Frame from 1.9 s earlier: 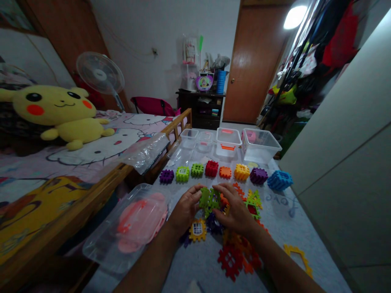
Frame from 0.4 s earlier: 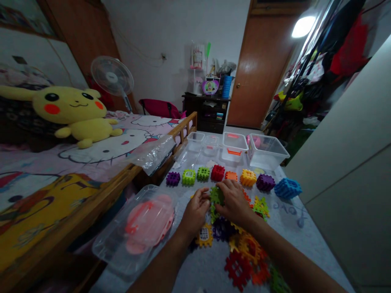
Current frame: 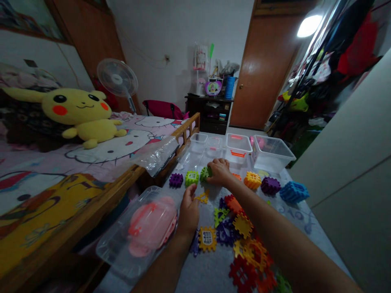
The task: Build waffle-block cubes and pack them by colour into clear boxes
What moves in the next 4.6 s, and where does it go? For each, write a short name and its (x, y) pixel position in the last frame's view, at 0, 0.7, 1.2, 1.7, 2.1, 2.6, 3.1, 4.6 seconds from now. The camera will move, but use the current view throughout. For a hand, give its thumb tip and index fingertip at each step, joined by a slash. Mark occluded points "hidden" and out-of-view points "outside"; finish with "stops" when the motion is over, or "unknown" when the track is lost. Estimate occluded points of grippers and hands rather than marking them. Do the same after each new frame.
solid orange waffle tile: hidden hidden (236, 205) (230, 208) (223, 215) (225, 216) (226, 217) (224, 212)
orange waffle tile: hidden hidden hidden hidden (245, 210) (245, 211) (245, 212) (259, 221)
left hand: (199, 199)/(197, 185) (199, 200)/(199, 186) (210, 210)/(212, 202) (213, 208)/(216, 203) (209, 209)/(216, 206) (208, 208)/(216, 204) (222, 215)/(221, 207) (222, 221)/(224, 203)
right hand: (208, 179)/(208, 169) (217, 178)/(218, 163) (267, 219)/(262, 209) (236, 237)/(231, 216) (248, 215)/(242, 211) (223, 221)/(220, 213) (244, 218)/(238, 209) (262, 215)/(255, 214)

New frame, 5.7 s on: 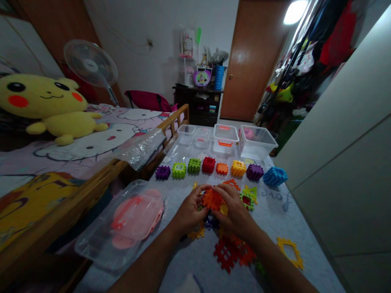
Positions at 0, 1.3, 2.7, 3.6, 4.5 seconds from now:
solid orange waffle tile: (212, 199) (212, 195) (222, 167) stops
solid yellow waffle tile: (224, 209) (224, 209) (224, 209) (235, 201) (242, 208)
lime triangular waffle tile: (202, 206) (202, 206) (202, 206) hidden (192, 200)
left hand: (210, 210)/(213, 188) (205, 197)/(206, 185) (197, 194)/(201, 187) (212, 219)/(220, 209) (196, 202)/(200, 196)
right hand: (215, 210)/(211, 190) (211, 201)/(210, 191) (230, 176)/(228, 162) (243, 203)/(239, 204) (244, 234)/(243, 234)

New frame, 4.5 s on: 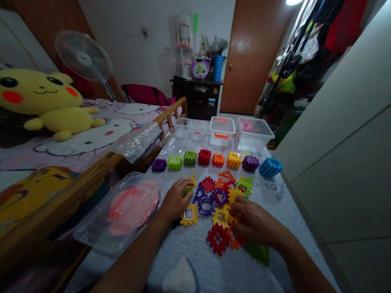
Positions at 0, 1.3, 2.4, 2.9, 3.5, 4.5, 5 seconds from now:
solid yellow waffle tile: (235, 197) (234, 199) (235, 197) (240, 190) (235, 155) stops
right hand: (236, 222)/(235, 221) (241, 211)/(232, 196) (238, 206)/(230, 191) (242, 197)/(237, 183) (236, 160)/(235, 152) (243, 201)/(240, 189) (241, 198)/(232, 183)

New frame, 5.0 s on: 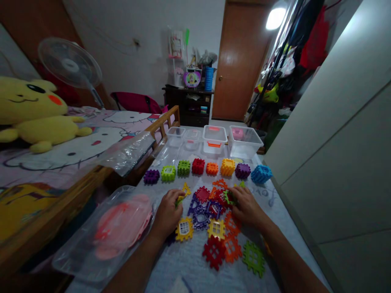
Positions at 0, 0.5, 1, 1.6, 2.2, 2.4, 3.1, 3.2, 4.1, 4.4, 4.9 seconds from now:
green frame waffle tile: (229, 197) (229, 199) (229, 201) (224, 189) (184, 164) stops
lime triangular waffle tile: (179, 200) (178, 201) (181, 208) stops
red window waffle tile: (224, 198) (224, 198) (224, 198) (224, 198) (224, 198) (224, 198) (224, 198) (224, 198) (235, 197) (238, 200) hidden
right hand: (235, 207)/(226, 191) (228, 210)/(228, 192) (233, 210)/(225, 192) (223, 196)/(220, 182) (184, 170)/(185, 160) (183, 170)/(184, 160) (243, 202)/(240, 193) (242, 205)/(239, 196) (236, 199)/(233, 203) (239, 198)/(237, 191) (218, 215)/(212, 211)

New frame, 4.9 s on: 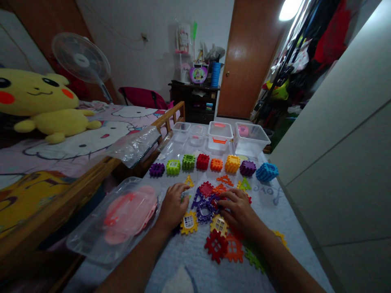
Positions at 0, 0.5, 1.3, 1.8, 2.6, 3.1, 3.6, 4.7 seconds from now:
purple frame waffle tile: (216, 203) (219, 200) (225, 200) (205, 206) (217, 202) (224, 201) (224, 201) (230, 200)
purple window waffle tile: hidden hidden hidden hidden (205, 212) (208, 212) (210, 209) (230, 203)
left hand: (186, 196)/(191, 189) (186, 196)/(191, 189) (182, 188)/(187, 185) (180, 188)/(185, 185) (177, 185)/(181, 181) (203, 219)/(212, 202) (208, 216)/(219, 202) (226, 208)/(233, 201)
right hand: (222, 210)/(215, 206) (225, 204)/(219, 202) (228, 202)/(223, 197) (208, 221)/(201, 209) (218, 197)/(215, 187) (255, 195)/(251, 190) (251, 196)/(246, 193) (250, 197)/(246, 194)

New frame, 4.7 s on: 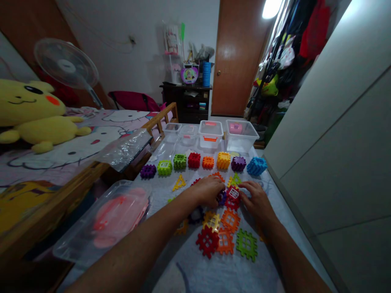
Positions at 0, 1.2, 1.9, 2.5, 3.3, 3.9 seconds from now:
purple frame waffle tile: (221, 196) (147, 168) (153, 173) (170, 191) (170, 191) hidden
purple window waffle tile: (220, 199) (146, 170) (145, 169) (145, 168) (149, 169) (192, 190)
left hand: (217, 204)/(223, 196) (142, 173)/(149, 164) (153, 182)/(160, 171) (161, 187)/(168, 175) (146, 176)/(151, 169) (190, 197)/(193, 184)

